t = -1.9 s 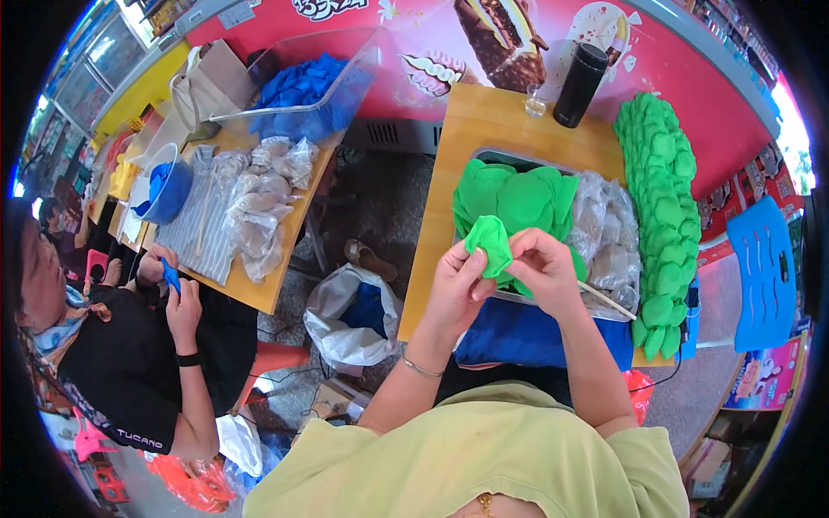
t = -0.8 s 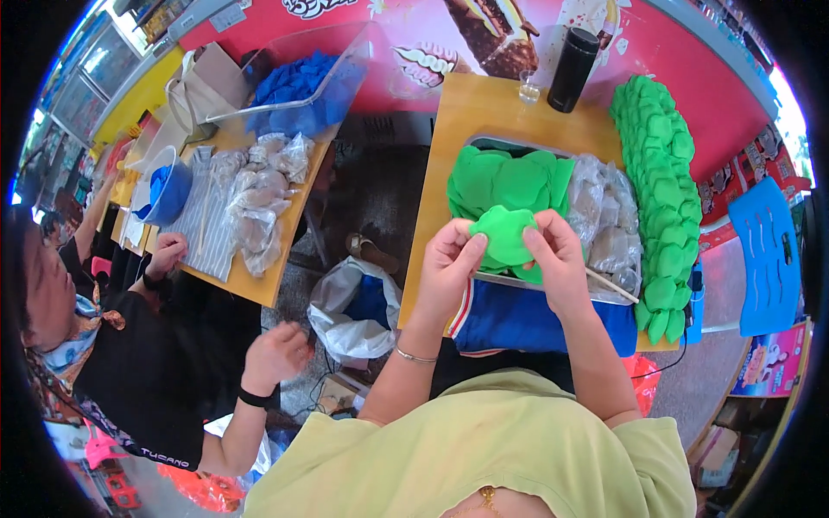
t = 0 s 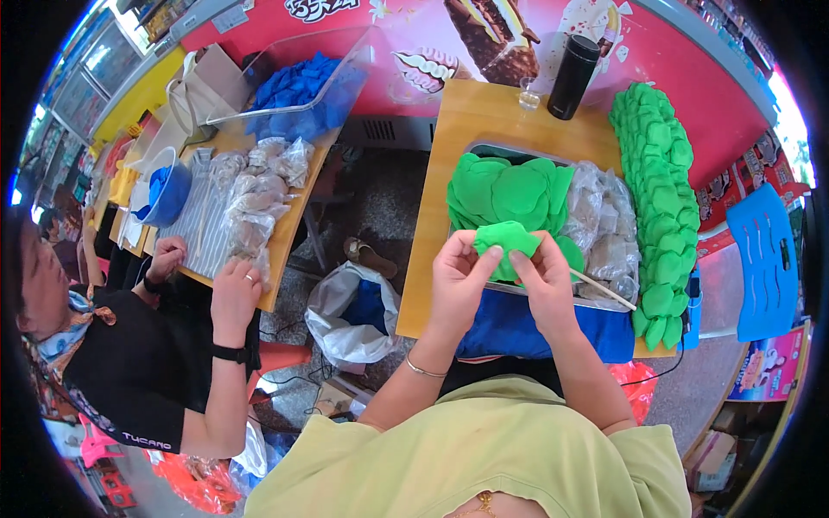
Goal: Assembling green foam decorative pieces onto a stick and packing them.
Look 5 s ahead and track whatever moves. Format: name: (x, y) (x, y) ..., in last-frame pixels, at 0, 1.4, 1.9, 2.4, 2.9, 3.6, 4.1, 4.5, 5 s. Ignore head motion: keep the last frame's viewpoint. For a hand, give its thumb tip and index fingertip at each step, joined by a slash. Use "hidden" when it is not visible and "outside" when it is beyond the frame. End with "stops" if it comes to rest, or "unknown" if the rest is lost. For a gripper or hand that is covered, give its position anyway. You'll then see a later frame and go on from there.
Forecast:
green foam petal piece: (505, 246) (483, 235) (483, 255) (493, 269) (489, 286) (481, 287) (491, 289) (484, 279) (480, 278)
wooden stick: (600, 289) (560, 264) (571, 258) (566, 266) (532, 283) (517, 300) (527, 303) (527, 285) (546, 286)
left hand: (493, 241)/(492, 236) (468, 239)/(470, 230) (472, 250)/(463, 238) (487, 264)/(486, 246) (499, 273)/(505, 257) (463, 257)/(495, 249) (481, 262)/(497, 261) (468, 254)/(489, 250) (472, 255)/(488, 246)
right hand: (518, 249)/(520, 242) (556, 297)/(553, 272) (594, 274)/(596, 267) (592, 275)/(594, 266) (547, 291)/(549, 278) (530, 308)/(526, 303) (536, 309)/(532, 303) (543, 308)/(539, 299) (570, 293)/(570, 285)

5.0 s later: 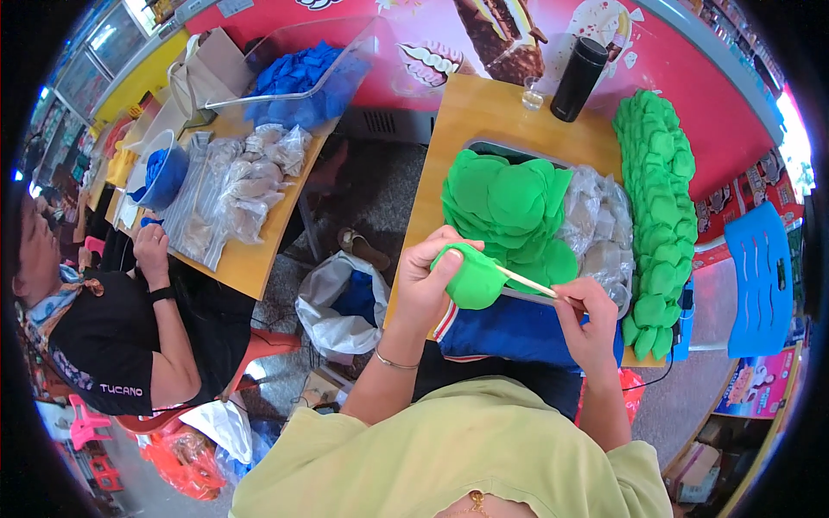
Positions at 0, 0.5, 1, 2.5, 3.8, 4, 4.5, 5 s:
green foam petal piece: (471, 276) (477, 280) (488, 282) (496, 262) (503, 251) (484, 268) (489, 283) (484, 274)
wooden stick: (539, 287) (522, 282) (520, 304) (516, 295) (535, 279) (527, 285) (524, 298) (522, 291)
left hand: (464, 251)/(481, 244) (478, 255)/(490, 244) (458, 244)/(489, 224) (483, 257)/(491, 257) (481, 265)/(492, 255) (481, 265)/(486, 247) (492, 280)/(493, 271) (489, 274)/(490, 265)
right hand: (562, 296)/(563, 289) (535, 290)/(535, 283) (525, 300)/(519, 299) (522, 298)/(523, 289) (542, 286)/(541, 281) (536, 292)/(535, 282) (525, 300)/(524, 290) (518, 295)/(520, 287)

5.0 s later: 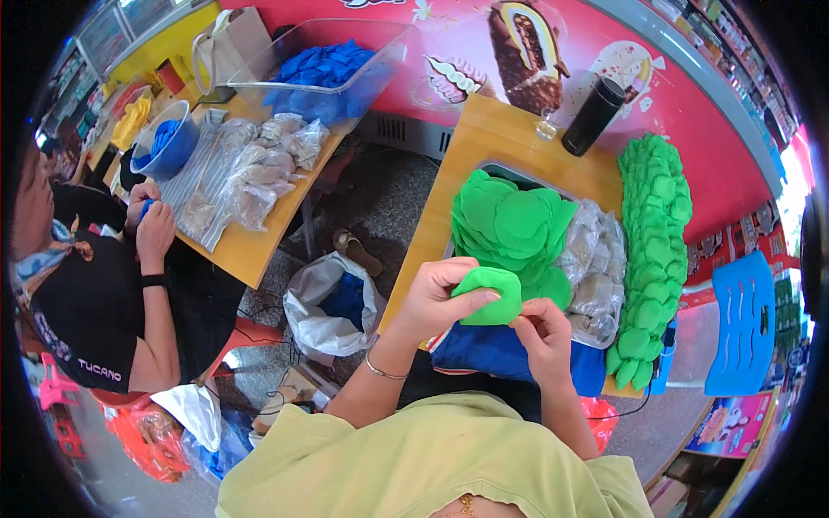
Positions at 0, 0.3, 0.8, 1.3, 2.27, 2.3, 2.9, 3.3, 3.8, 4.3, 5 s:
green foam petal piece: (491, 295) (492, 293) (486, 273) (483, 276) (467, 230) (462, 233) (459, 298) (462, 306) (493, 315) (508, 344) (506, 365)
wooden stick: (521, 315) (522, 317) (521, 296) (518, 299) (572, 270) (576, 274) (574, 316) stops
clear plastic bag of brown filling: hidden hidden hidden hidden hidden hidden hidden hidden hidden (580, 264) (595, 281)
left hand: (495, 295)/(497, 287) (492, 282)/(500, 277) (477, 258)/(490, 252) (471, 262)/(487, 259) (453, 206)/(479, 207) (446, 207)/(469, 207) (461, 267)/(469, 267) (463, 279)/(470, 278) (490, 301)/(493, 296) (504, 331)/(518, 323) (545, 330)/(544, 334)
right hand: (516, 318)/(519, 311) (524, 315)/(528, 310) (530, 305)/(530, 300) (524, 312)/(523, 305) (567, 297)/(567, 295) (574, 297)/(573, 294) (598, 309)/(598, 302) (608, 271)/(616, 263) (603, 260)/(606, 258) (583, 258)/(592, 247) (627, 276)/(623, 269)

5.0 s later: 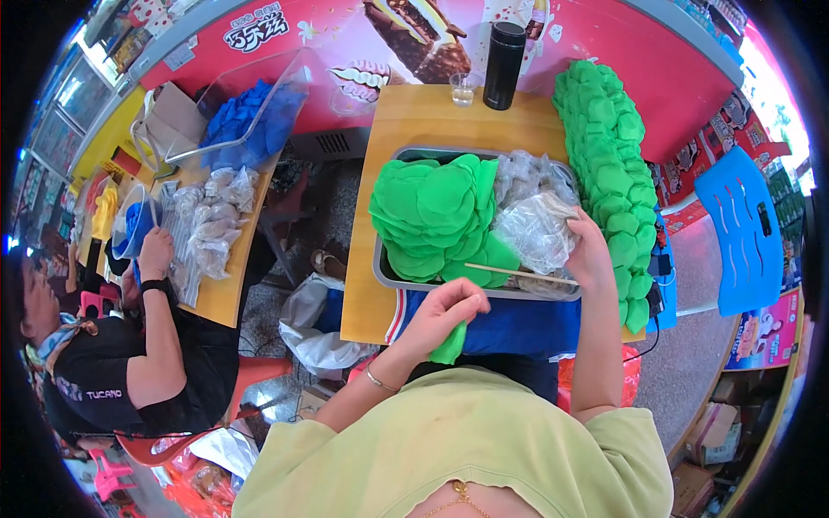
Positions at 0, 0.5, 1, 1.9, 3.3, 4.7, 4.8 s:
green foam petal piece: (449, 342) (516, 266) (501, 284) (470, 316) (434, 306) (385, 289) (377, 288)
clear plastic bag of brown filling: (538, 231) (544, 233) (544, 246) (526, 254) (493, 233) (401, 226) (407, 222)
left hand: (481, 297)/(484, 302) (540, 214)/(543, 220) (538, 229)/(550, 229) (494, 257)/(518, 264) (467, 259)/(466, 242) (391, 239)/(386, 225) (386, 239)/(378, 227)
right hand: (572, 215)/(566, 208) (562, 228)/(574, 227) (579, 219)/(561, 212) (524, 206)/(511, 186) (501, 188)/(496, 185) (400, 193)/(407, 182) (416, 189)/(420, 176)

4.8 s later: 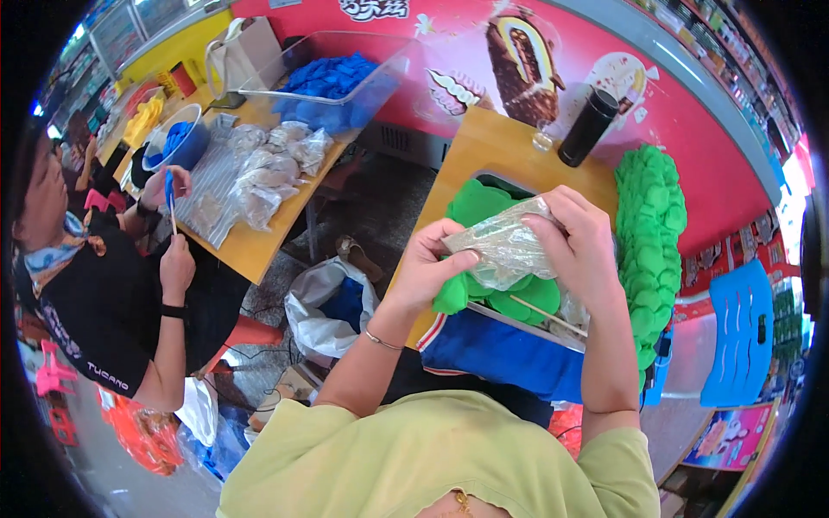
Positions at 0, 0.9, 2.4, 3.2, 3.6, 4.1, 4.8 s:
green foam petal piece: (452, 294) (465, 300) (477, 355) (500, 307) (503, 302) (504, 307) (510, 307)
clear plastic bag of brown filling: (508, 245) (540, 269) (520, 316) (550, 329) (532, 343) (526, 348) (519, 343)
left hand: (477, 252)/(471, 239) (509, 276)/(506, 264) (523, 309)/(534, 311) (500, 287)/(510, 275) (499, 278)/(503, 267) (503, 284)/(504, 268) (506, 301)/(497, 290)
right hand: (533, 220)/(540, 211) (572, 254)/(575, 249) (527, 339)/(566, 272) (553, 329)/(548, 301) (540, 340)/(536, 318) (531, 348)/(530, 322) (524, 344)/(523, 312)

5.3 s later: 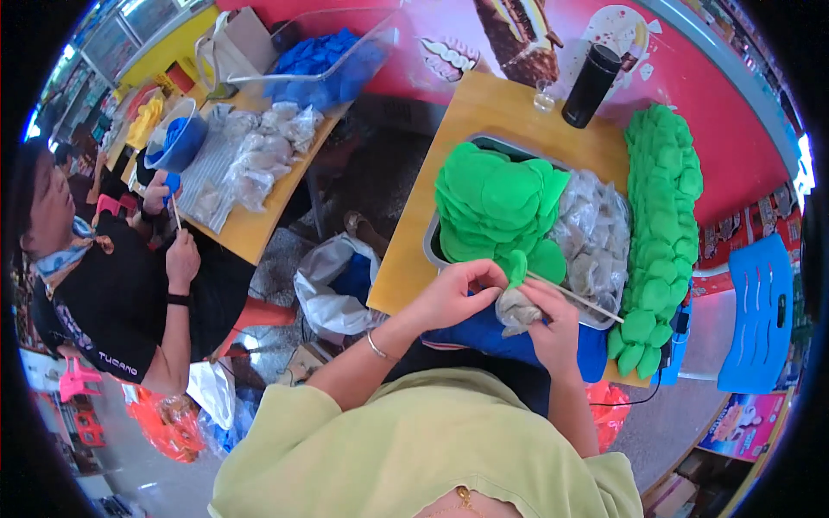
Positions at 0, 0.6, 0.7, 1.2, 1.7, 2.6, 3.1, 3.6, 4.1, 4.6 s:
green foam petal piece: (516, 268) (514, 261) (518, 262) (512, 272) (490, 260) (499, 263) (491, 259) (489, 259) (495, 268) (498, 268)
clear plastic bag of brown filling: (517, 310) (518, 301) (518, 297) (519, 305) (504, 298) (493, 303) (499, 309) (499, 299) (510, 310) (510, 315)
left hand: (505, 295)/(504, 283) (505, 284)/(500, 275) (505, 282)/(502, 277) (502, 283)/(501, 283) (490, 280)/(489, 279) (484, 282)/(482, 274) (488, 291)/(486, 281) (486, 283)/(483, 276) (494, 294)/(492, 286) (491, 290)/(492, 286)
right hand: (532, 309)/(524, 279) (531, 307)/(521, 276) (530, 303)/(523, 274) (527, 306)/(528, 287) (515, 306)/(518, 273) (505, 309)/(507, 280) (505, 293)/(507, 284) (506, 280)/(510, 266) (510, 282)/(516, 273) (507, 292)/(508, 276)

